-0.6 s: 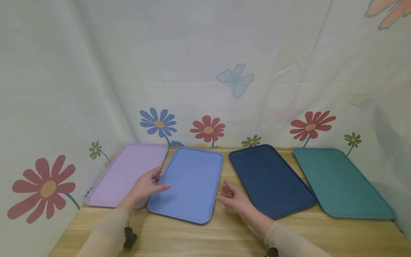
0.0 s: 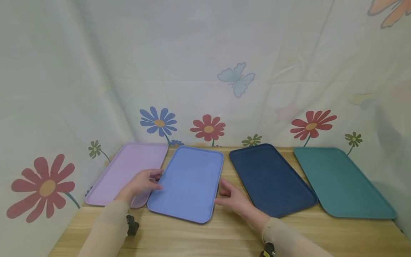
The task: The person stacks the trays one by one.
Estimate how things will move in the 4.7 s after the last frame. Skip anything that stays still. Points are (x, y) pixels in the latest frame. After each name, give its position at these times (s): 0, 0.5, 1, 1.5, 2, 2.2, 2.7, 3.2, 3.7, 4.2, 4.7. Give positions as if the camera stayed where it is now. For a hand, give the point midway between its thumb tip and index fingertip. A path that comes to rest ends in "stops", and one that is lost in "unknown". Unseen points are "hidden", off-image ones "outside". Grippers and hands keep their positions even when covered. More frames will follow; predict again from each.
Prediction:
light blue tray: (189, 183) (189, 183) (190, 183) (195, 184) (197, 184) (198, 184) (199, 184) (202, 181) stops
left hand: (161, 177) (159, 179) (159, 180) (163, 183) (165, 185) (165, 185) (167, 184) (180, 173) (202, 181) (220, 186) (232, 184)
right hand: (214, 188) (212, 188) (213, 189) (219, 188) (221, 187) (221, 187) (223, 187) (229, 184) (238, 181) (251, 174) (264, 166)

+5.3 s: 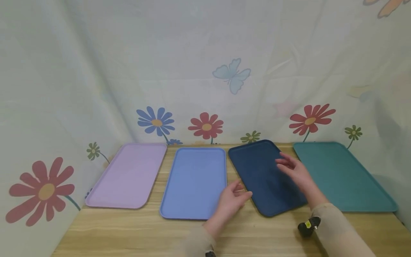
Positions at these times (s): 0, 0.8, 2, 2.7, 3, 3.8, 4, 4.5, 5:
navy blue tray: (270, 176) (270, 176) (269, 176) (269, 176) (269, 176) (267, 175) (268, 173) (266, 168) (263, 165)
left hand: (240, 185) (243, 184) (246, 187) (247, 189) (247, 189) (245, 189) (245, 188) (240, 182) (232, 177)
right hand: (273, 157) (279, 155) (276, 164) (277, 166) (278, 167) (279, 165) (280, 164) (280, 160) (278, 158)

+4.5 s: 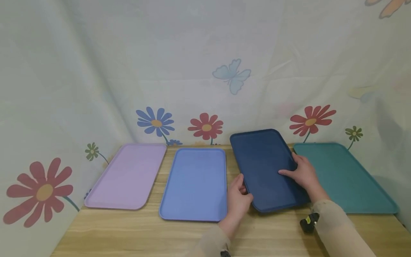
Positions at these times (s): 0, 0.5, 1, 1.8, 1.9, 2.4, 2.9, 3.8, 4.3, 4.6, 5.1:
navy blue tray: (267, 170) (263, 167) (257, 166) (246, 169) (244, 169) (235, 171) (226, 173) (210, 176) (203, 177) (200, 179) (197, 181)
left hand: (240, 183) (232, 179) (223, 177) (210, 176) (208, 176) (200, 178) (190, 180) (174, 182) (167, 183) (165, 184) (163, 186)
right hand: (280, 161) (278, 159) (275, 159) (265, 162) (264, 163) (257, 166) (248, 167) (234, 171) (228, 172) (224, 174) (222, 176)

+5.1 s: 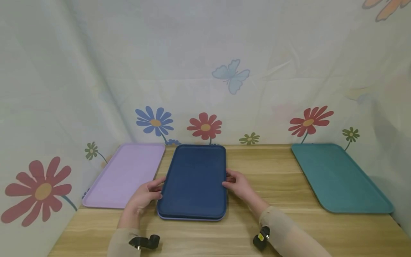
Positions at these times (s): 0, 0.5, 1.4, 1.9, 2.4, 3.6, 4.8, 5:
left hand: (162, 185) (162, 186) (160, 188) (161, 188) (160, 181) (188, 173) (217, 176) (222, 178)
right hand: (220, 176) (221, 177) (220, 177) (220, 177) (222, 177) (256, 169) (294, 168) (299, 169)

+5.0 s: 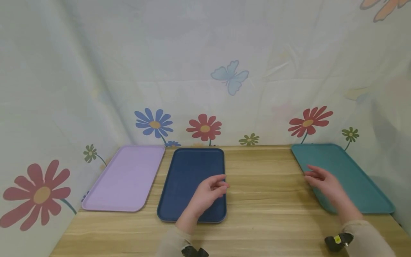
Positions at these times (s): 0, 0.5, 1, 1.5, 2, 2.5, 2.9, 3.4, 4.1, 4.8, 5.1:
teal tray: (341, 175) (341, 175) (339, 176) (329, 178) (315, 179) (306, 182) stops
left hand: (222, 180) (234, 186) (244, 190) (251, 191) (256, 191) (259, 190) (261, 191) (266, 193) (268, 192) (270, 190) (272, 192)
right hand: (299, 170) (303, 175) (302, 180) (291, 182) (278, 185) (270, 188) (275, 183) (294, 178) (323, 172) (334, 179) (333, 182)

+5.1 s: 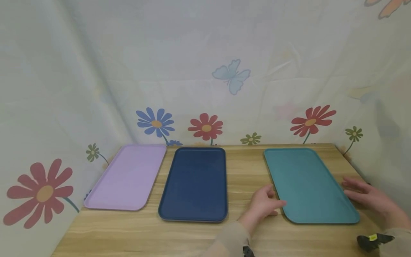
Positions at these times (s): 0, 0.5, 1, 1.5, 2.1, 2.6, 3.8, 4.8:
teal tray: (307, 185) (307, 185) (306, 184) (307, 184) (307, 184) (307, 184) (301, 184) (294, 184)
left hand: (273, 192) (277, 193) (277, 193) (278, 199) (279, 200) (276, 195) (266, 192) (256, 189)
right hand: (336, 182) (333, 186) (330, 187) (330, 187) (330, 188) (331, 188) (327, 187) (320, 186)

